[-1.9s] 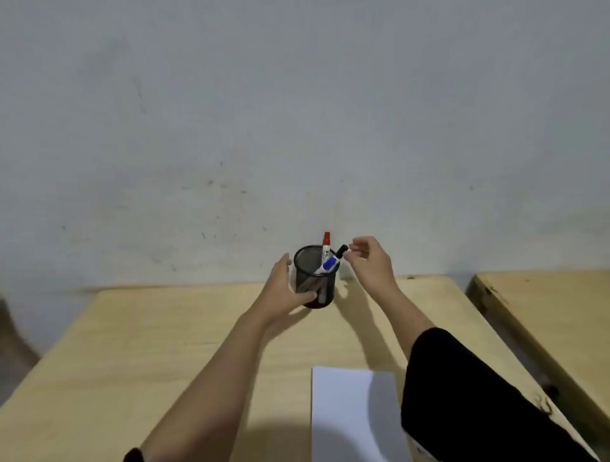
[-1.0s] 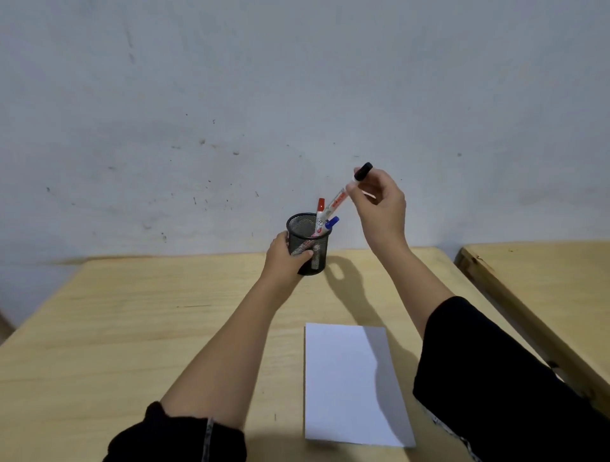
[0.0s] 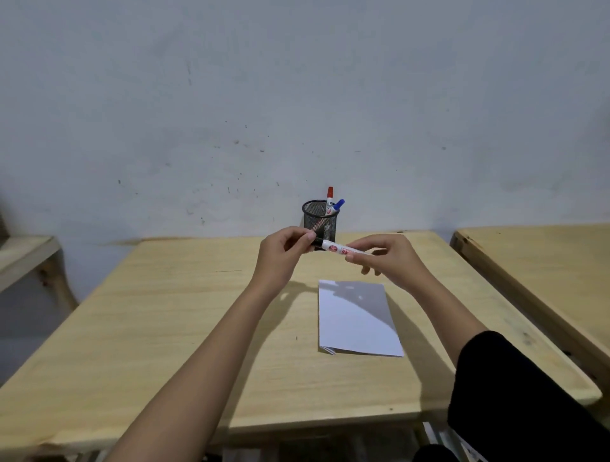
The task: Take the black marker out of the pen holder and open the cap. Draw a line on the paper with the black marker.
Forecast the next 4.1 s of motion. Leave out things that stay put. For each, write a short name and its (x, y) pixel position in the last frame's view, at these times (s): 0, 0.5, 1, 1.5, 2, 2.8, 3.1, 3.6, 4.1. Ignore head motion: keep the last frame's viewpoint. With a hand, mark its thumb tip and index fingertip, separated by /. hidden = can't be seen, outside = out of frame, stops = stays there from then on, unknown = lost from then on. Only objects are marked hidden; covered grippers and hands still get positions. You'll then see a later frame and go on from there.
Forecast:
black marker: (341, 250) (373, 235) (378, 240) (379, 253) (381, 256) (361, 257) (346, 261) (341, 262) (339, 262)
black marker cap: (315, 242) (335, 244) (311, 254) (289, 294) stops
left hand: (312, 234)/(317, 237) (335, 249)/(336, 237) (309, 254)/(312, 255) (287, 290)/(288, 294) (296, 293)/(293, 285) (339, 323)/(333, 300) stops
right hand: (345, 257)/(345, 250) (356, 237)/(358, 234) (357, 245)/(359, 237) (358, 255)/(364, 250) (360, 256)/(364, 253) (336, 265)/(341, 265) (323, 274)/(330, 273) (319, 275)/(326, 274) (319, 279)/(325, 277)

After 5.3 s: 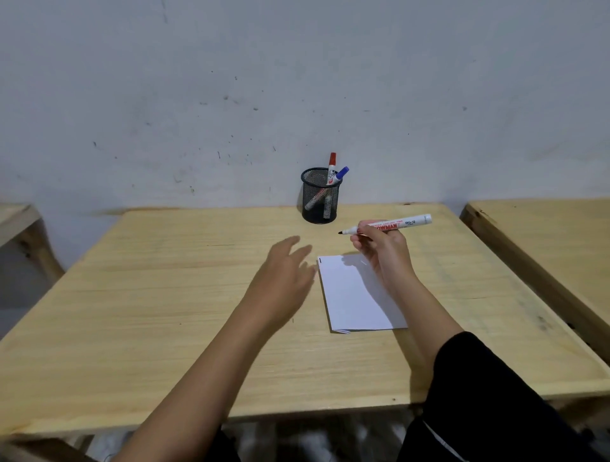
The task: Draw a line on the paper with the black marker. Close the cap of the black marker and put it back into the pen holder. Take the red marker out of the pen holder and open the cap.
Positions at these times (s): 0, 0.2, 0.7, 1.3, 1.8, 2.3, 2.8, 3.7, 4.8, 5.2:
black marker: (386, 226) (383, 225) (376, 231) (375, 233) (358, 232) (326, 226) (348, 153) (328, 174) (329, 184) (329, 184)
black marker cap: (288, 268) (288, 267) (319, 234) (329, 238) (314, 233) (312, 193) (359, 121) (332, 148) (342, 164) (342, 164)
left hand: (314, 263)/(310, 241) (293, 267)/(295, 257) (320, 238)/(318, 230) (331, 242)/(331, 232) (315, 238)/(315, 228) (315, 186)/(314, 176) (322, 178)/(304, 166) (333, 199)/(317, 183) stops
right hand: (360, 224)/(359, 225) (357, 227)/(357, 224) (350, 227)/(348, 227) (346, 231)/(346, 230) (345, 230)/(346, 224) (325, 242)/(322, 227) (341, 163)/(345, 157) (322, 180)/(326, 173) (330, 165)/(334, 163) (330, 166)/(333, 161)

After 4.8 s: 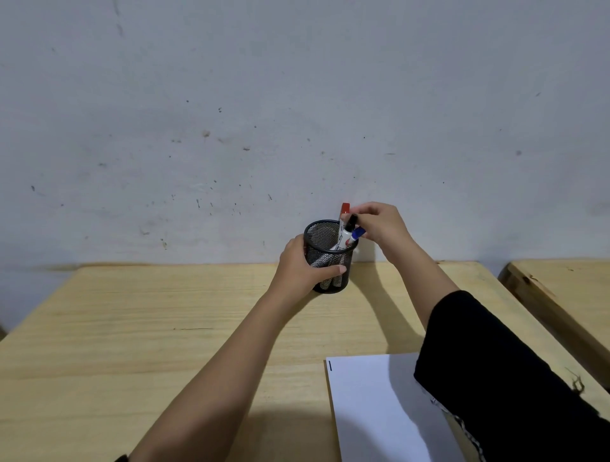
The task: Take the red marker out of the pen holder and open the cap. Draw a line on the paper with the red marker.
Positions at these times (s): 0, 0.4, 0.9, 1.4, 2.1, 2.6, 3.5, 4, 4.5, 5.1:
red marker: (341, 238) (342, 235) (388, 175) (414, 298) (362, 272) (385, 288) (395, 297) (406, 310) (397, 318) (378, 325)
red marker cap: (345, 208) (347, 206) (408, 147) (390, 263) (321, 261) (321, 287) (328, 302) (281, 353) (286, 383) (286, 383)
left hand: (346, 268)/(324, 239) (345, 268)/(324, 239) (340, 273)/(326, 246) (375, 251)/(376, 256) (309, 253)/(314, 257) (309, 283)/(315, 279) (324, 305)/(333, 294) (283, 349)/(279, 347) (296, 369)/(280, 340) (350, 454)/(341, 405)
right hand: (341, 218)/(346, 216) (341, 220)/(345, 214) (393, 162)/(406, 149) (391, 275)/(386, 247) (388, 287)/(383, 283) (387, 284)/(387, 280) (390, 295)/(395, 289) (390, 313)/(397, 305) (380, 319)/(385, 313) (345, 338)/(359, 340)

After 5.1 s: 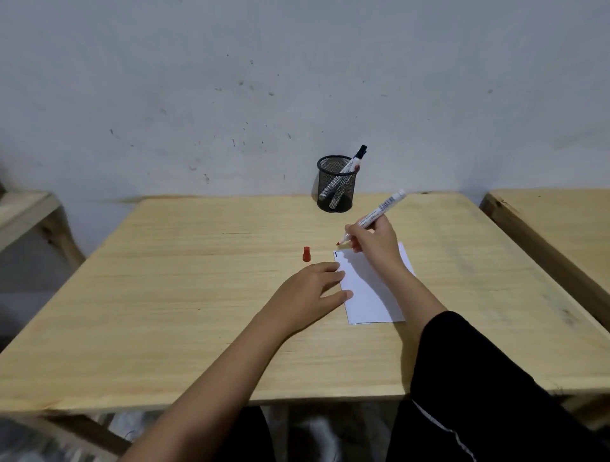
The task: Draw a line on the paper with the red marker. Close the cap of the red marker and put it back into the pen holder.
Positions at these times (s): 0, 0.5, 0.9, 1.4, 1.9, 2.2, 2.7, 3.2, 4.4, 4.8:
red marker: (372, 217) (371, 223) (370, 223) (368, 223) (368, 224) (381, 223) (405, 214) (402, 212) (352, 198) (340, 198)
red marker cap: (306, 253) (306, 253) (306, 253) (306, 253) (306, 253) (306, 253) (317, 237) (329, 217) (307, 195) (331, 167)
left hand: (350, 288)/(345, 270) (350, 287)/(341, 282) (351, 288)/(347, 277) (352, 287)/(347, 278) (351, 287)/(346, 277) (351, 287)/(346, 277) (328, 253)/(329, 236) (324, 218)/(325, 214) (302, 196)/(303, 189) (332, 159)/(332, 154)
right hand: (348, 226)/(358, 226) (350, 233)/(357, 227) (348, 235)/(358, 232) (349, 232)/(358, 230) (350, 232)/(355, 230) (356, 226)/(364, 222) (382, 214)/(383, 210) (378, 211)/(378, 205) (371, 199)/(369, 189) (342, 217)/(339, 201)

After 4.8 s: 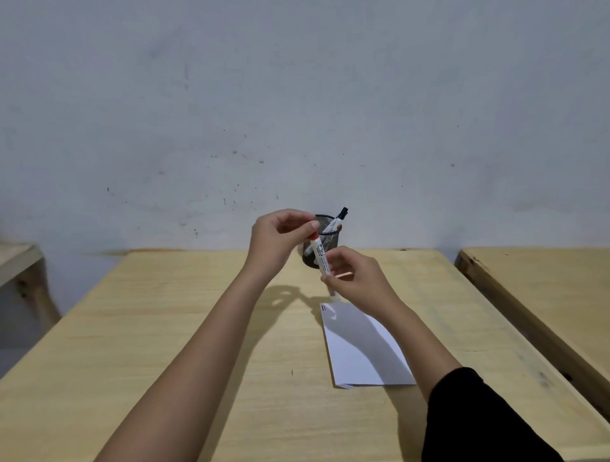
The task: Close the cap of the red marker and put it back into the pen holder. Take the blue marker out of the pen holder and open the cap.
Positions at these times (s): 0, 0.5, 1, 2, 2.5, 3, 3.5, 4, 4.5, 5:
red marker: (322, 260) (360, 201) (344, 217) (333, 230) stops
red marker cap: (314, 234) (376, 176) (357, 197) (338, 208) stops
blue marker: (327, 239) (327, 239) (327, 239) (324, 235) (330, 227) (346, 187) (350, 243) (339, 238) (363, 247) (371, 249)
blue marker cap: hidden (337, 205) (337, 205) (330, 203) (334, 193) (356, 151) (344, 229) (303, 232) (319, 260) (299, 261)
left hand: (315, 226)/(314, 222) (324, 238)/(307, 224) (334, 249)/(317, 230) (334, 248)/(316, 231) (334, 248)/(319, 231) (326, 245)/(309, 236) (339, 226)/(340, 220) (302, 231)/(306, 227) (318, 261)/(325, 257) (294, 255)/(302, 262)
right hand: (324, 278)/(322, 264) (350, 209)/(356, 204) (337, 221)/(339, 217) (323, 213)/(330, 215) (327, 208)/(334, 204) (347, 168)/(355, 159) (346, 241)/(342, 230) (354, 252)/(357, 242) (356, 252)/(357, 247) (356, 253)/(355, 248)

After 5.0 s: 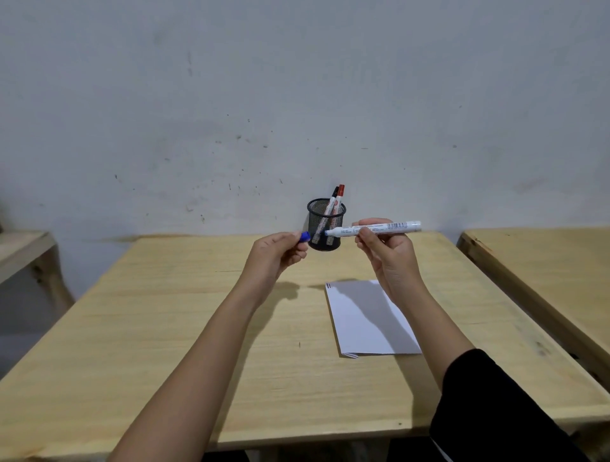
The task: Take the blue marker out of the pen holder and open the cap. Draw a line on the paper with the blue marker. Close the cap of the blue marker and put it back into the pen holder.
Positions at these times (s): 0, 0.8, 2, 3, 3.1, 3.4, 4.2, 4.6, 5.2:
blue marker: (374, 230) (381, 250) (358, 261) (361, 260) (367, 260) (379, 248) (380, 245) (370, 246) (343, 233)
blue marker cap: (304, 237) hidden (298, 291) (298, 291) (298, 291) (303, 282) (321, 252) (328, 253) (301, 238)
left hand: (299, 234)/(307, 240) (312, 276)/(299, 264) (348, 328)/(340, 302) (347, 327)/(340, 302) (348, 327)/(340, 303) (326, 290)/(324, 270) (321, 256)/(322, 251) (330, 257)/(330, 253) (296, 240)/(301, 236)
right hand: (359, 230)/(359, 225) (359, 250)/(362, 249) (337, 269)/(343, 268) (339, 270)/(346, 269) (342, 263)/(347, 263) (356, 248)/(355, 248) (355, 244)/(354, 242) (347, 245)/(346, 244) (355, 231)/(354, 225)

